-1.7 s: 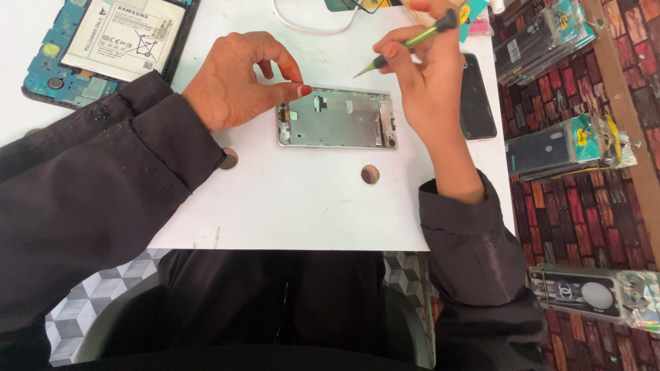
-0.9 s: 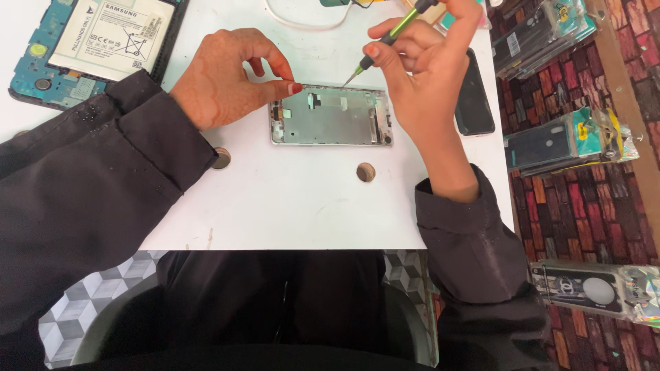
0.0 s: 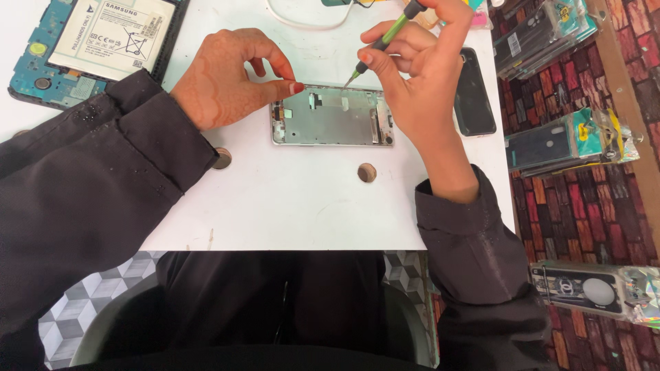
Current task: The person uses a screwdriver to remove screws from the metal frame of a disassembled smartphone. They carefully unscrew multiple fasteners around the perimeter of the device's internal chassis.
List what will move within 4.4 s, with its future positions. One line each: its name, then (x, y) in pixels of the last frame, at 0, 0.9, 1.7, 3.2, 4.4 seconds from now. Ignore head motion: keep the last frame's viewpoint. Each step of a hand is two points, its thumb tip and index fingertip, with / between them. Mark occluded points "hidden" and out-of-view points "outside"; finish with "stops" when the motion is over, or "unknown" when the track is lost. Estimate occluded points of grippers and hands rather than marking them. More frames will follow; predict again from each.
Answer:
left hand: (297, 92)/(282, 86) (249, 40)/(240, 35) (195, 46)/(225, 39) (188, 41)/(204, 32) (219, 39)/(229, 25)
right hand: (365, 50)/(418, 1) (361, 51)/(415, 3) (364, 51)/(413, 7) (365, 60)/(404, 1) (357, 57)/(410, 15)

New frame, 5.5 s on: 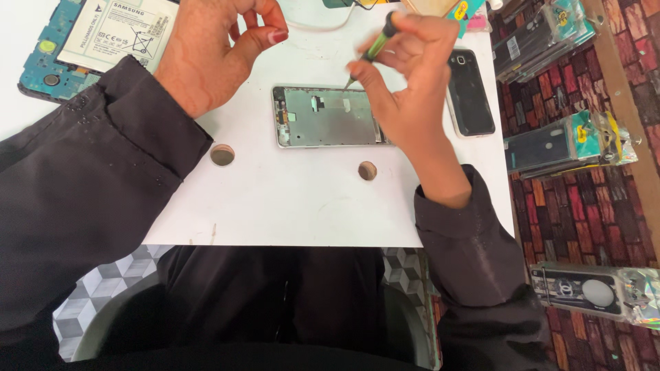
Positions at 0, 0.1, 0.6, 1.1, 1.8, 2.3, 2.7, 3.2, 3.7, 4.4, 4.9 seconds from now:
green and black precision screwdriver: (372, 53) (369, 51) (377, 58) (374, 55) (354, 116) (338, 120) (332, 131) (331, 134) (339, 107) (355, 86) (347, 93)
left hand: (280, 32)/(275, 38) (283, 31)/(276, 36) (299, 62)/(288, 52) (303, 72)/(298, 63) (317, 113)/(316, 101) (288, 158)/(302, 93) (287, 161)/(300, 93) (286, 162)/(301, 95) (287, 161)/(304, 96) (288, 166)/(308, 111) (288, 164)/(308, 110)
right hand: (355, 63)/(402, 26) (361, 55)/(397, 24) (345, 65)/(410, 33) (366, 68)/(402, 11) (344, 97)/(322, 102) (330, 129)/(325, 120) (330, 138)/(321, 130) (330, 136)/(319, 134) (329, 118)/(325, 109) (345, 98)/(390, 38) (339, 109)/(379, 58)

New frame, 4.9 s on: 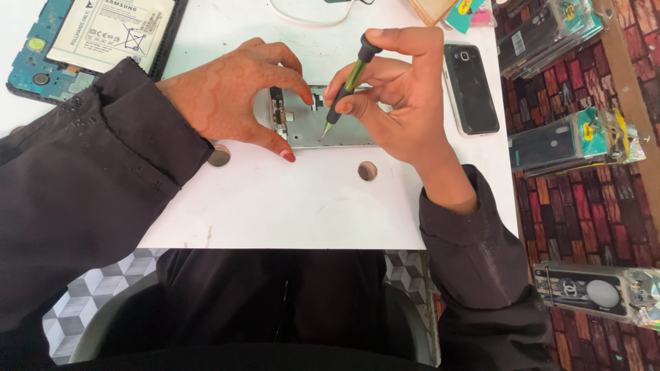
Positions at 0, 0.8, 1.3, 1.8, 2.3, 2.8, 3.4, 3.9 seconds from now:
green and black precision screwdriver: (346, 89) (342, 98) (352, 114) (351, 120) (356, 105) (350, 102) (347, 94) (357, 94)
left hand: (286, 161)/(306, 106) (287, 163)/(307, 106) (266, 59)/(267, 33) (214, 49)/(218, 37) (220, 48)/(227, 50) (235, 65)/(251, 53) (309, 110)/(314, 99) (297, 113)/(302, 96)
right hand: (338, 105)/(378, 52) (340, 108)/(371, 69) (353, 128)/(385, 96) (346, 133)/(379, 104) (350, 114)/(378, 76) (330, 117)/(371, 77) (330, 113)/(367, 64) (345, 110)/(384, 59)

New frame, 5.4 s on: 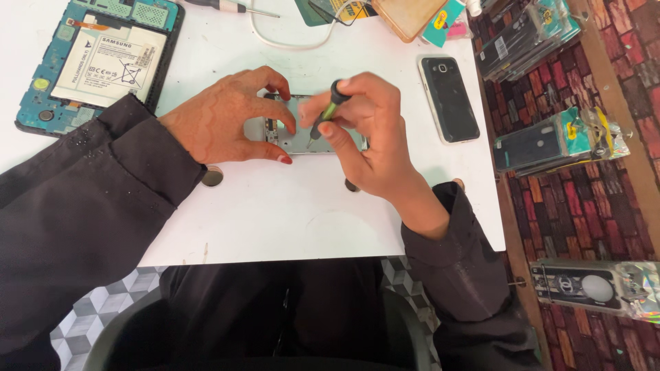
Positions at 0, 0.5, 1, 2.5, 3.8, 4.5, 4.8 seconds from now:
green and black precision screwdriver: (327, 113) (329, 112) (361, 92) (342, 137) (342, 133) stops
left hand: (286, 165)/(289, 136) (285, 166)/(289, 138) (285, 164)/(284, 133) (284, 165)/(254, 138) (284, 168)/(256, 139) stops
right hand: (323, 126)/(345, 90) (316, 123)/(347, 83) (362, 101)/(390, 49) (333, 146)/(329, 138) (328, 146)/(330, 136) stops

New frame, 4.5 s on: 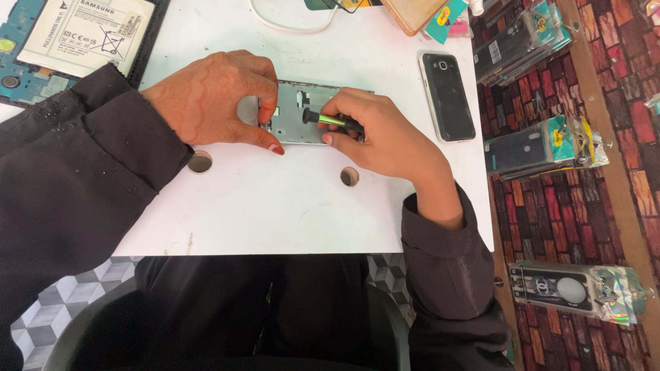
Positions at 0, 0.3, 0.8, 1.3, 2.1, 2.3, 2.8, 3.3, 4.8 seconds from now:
green and black precision screwdriver: (339, 123) (341, 120) (341, 120) (343, 118) (344, 119) (340, 128) (341, 131) (343, 130) (351, 113)
right hand: (324, 141)/(328, 124) (322, 140)/(327, 120) (319, 140)/(327, 120) (325, 139)/(331, 120) (327, 130)/(331, 120) (325, 140)/(319, 127) (329, 142)/(321, 131) (334, 140)/(325, 130) (337, 122)/(332, 115)

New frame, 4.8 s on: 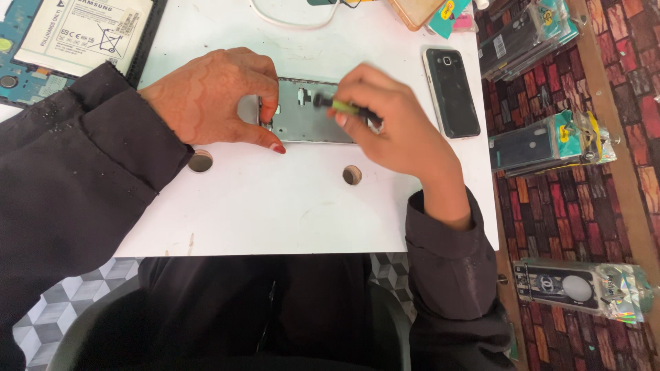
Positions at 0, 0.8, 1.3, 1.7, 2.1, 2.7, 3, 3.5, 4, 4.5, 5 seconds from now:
green and black precision screwdriver: (353, 109) (361, 88) (360, 91) (359, 91) (358, 93) (358, 94) (352, 101) (354, 103) (353, 105) (357, 113) (359, 121)
right hand: (338, 118)/(334, 111) (358, 93)/(397, 59) (359, 96)/(395, 57) (357, 96)/(394, 56) (357, 98)/(394, 66) (358, 99)/(394, 72) (353, 109)/(387, 80) (347, 117)/(383, 79) (344, 113)/(380, 76) (347, 118)/(387, 87) (338, 131)/(382, 96)

